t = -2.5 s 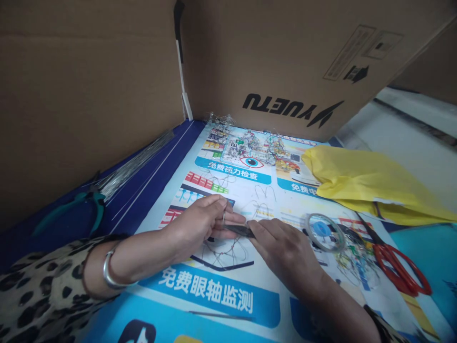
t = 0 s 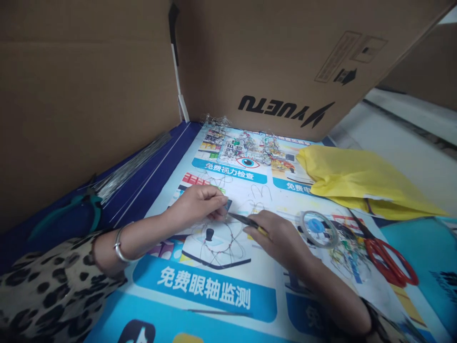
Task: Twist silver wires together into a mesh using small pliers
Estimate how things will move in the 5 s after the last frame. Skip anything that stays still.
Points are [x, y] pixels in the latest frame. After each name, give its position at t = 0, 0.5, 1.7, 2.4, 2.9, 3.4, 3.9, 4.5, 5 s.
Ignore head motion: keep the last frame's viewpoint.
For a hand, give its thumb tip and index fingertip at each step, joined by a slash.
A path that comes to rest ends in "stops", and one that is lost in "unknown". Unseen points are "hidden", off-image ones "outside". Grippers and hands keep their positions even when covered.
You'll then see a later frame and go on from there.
small yellow-handled pliers: [251, 223] [244, 230] [242, 232] [241, 233] [242, 233] [242, 232] stops
short silver wire piece: [227, 210] [229, 214] [229, 218] [229, 219] [230, 218] stops
left hand: [231, 199]/[227, 210] [232, 203]/[227, 215] [234, 206]/[228, 219] [235, 207]/[229, 221] [234, 206]/[227, 221] [233, 205]/[228, 219] [235, 206]/[231, 216] stops
right hand: [247, 228]/[247, 227] [257, 228]/[245, 219] [255, 230]/[242, 221] [253, 229]/[243, 222] [253, 229]/[242, 222] [251, 230]/[243, 221] [253, 228]/[246, 219] [251, 228]/[245, 219] [250, 231]/[244, 223]

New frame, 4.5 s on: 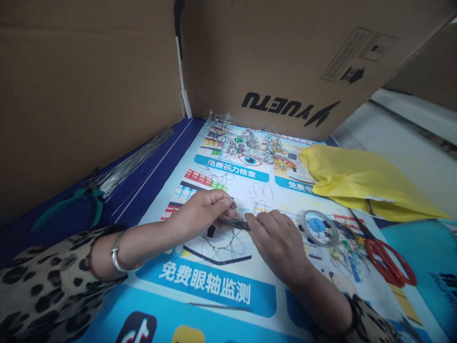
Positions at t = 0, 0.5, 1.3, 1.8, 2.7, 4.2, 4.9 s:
short silver wire piece: [231, 212] [231, 211] [230, 218] [229, 205] [230, 204] [230, 208] [226, 200]
left hand: [235, 201]/[232, 212] [235, 202]/[234, 214] [236, 214]/[238, 222] [228, 194]/[228, 204] [229, 203]/[228, 210] [230, 205]/[232, 212] [223, 198]/[225, 200]
right hand: [253, 226]/[247, 217] [251, 228]/[246, 220] [241, 237]/[240, 229] [248, 226]/[248, 217] [248, 225]/[248, 218] [245, 228]/[246, 224] [248, 225]/[248, 218]

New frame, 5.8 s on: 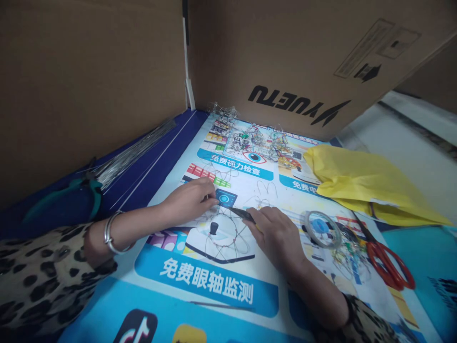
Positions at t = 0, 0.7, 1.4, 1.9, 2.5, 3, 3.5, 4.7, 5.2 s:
short silver wire piece: [222, 203] [224, 206] [222, 209] [224, 207] [226, 210] [227, 211] [226, 213] stops
left hand: [215, 200]/[212, 204] [220, 201]/[215, 206] [219, 202]/[215, 207] [220, 202]/[223, 202] [224, 212]/[225, 210] [221, 210]/[222, 213] [220, 211]/[219, 216] [222, 211]/[217, 213] [222, 209]/[216, 212]
right hand: [247, 221]/[248, 213] [248, 220]/[249, 212] [257, 220]/[249, 209] [249, 221]/[248, 213] [249, 220]/[248, 213] [252, 222]/[251, 209] [261, 226]/[253, 217] [252, 218]/[246, 215] [251, 217]/[244, 214]

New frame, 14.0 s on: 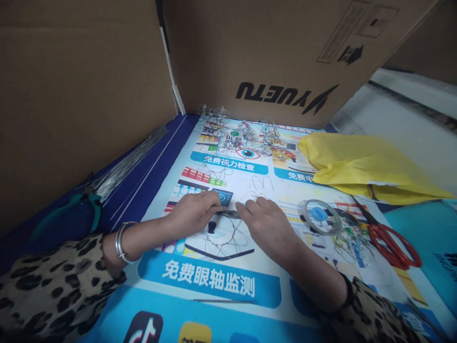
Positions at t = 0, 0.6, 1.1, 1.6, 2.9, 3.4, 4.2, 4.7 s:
small yellow-handled pliers: [239, 215] [239, 215] [253, 231] [256, 221] [253, 220] [265, 226] stops
left hand: [217, 205]/[217, 211] [217, 205]/[215, 209] [216, 204]/[214, 208] [217, 211]/[219, 212] [229, 213]/[226, 214] [228, 213]/[225, 215] [228, 218]/[229, 218] [226, 217]/[229, 218]
right hand: [247, 215]/[238, 206] [246, 215]/[239, 206] [269, 228]/[251, 222] [270, 222]/[258, 217] [264, 220]/[257, 219] [280, 228]/[274, 231] [275, 226]/[272, 232] [274, 224]/[271, 232]

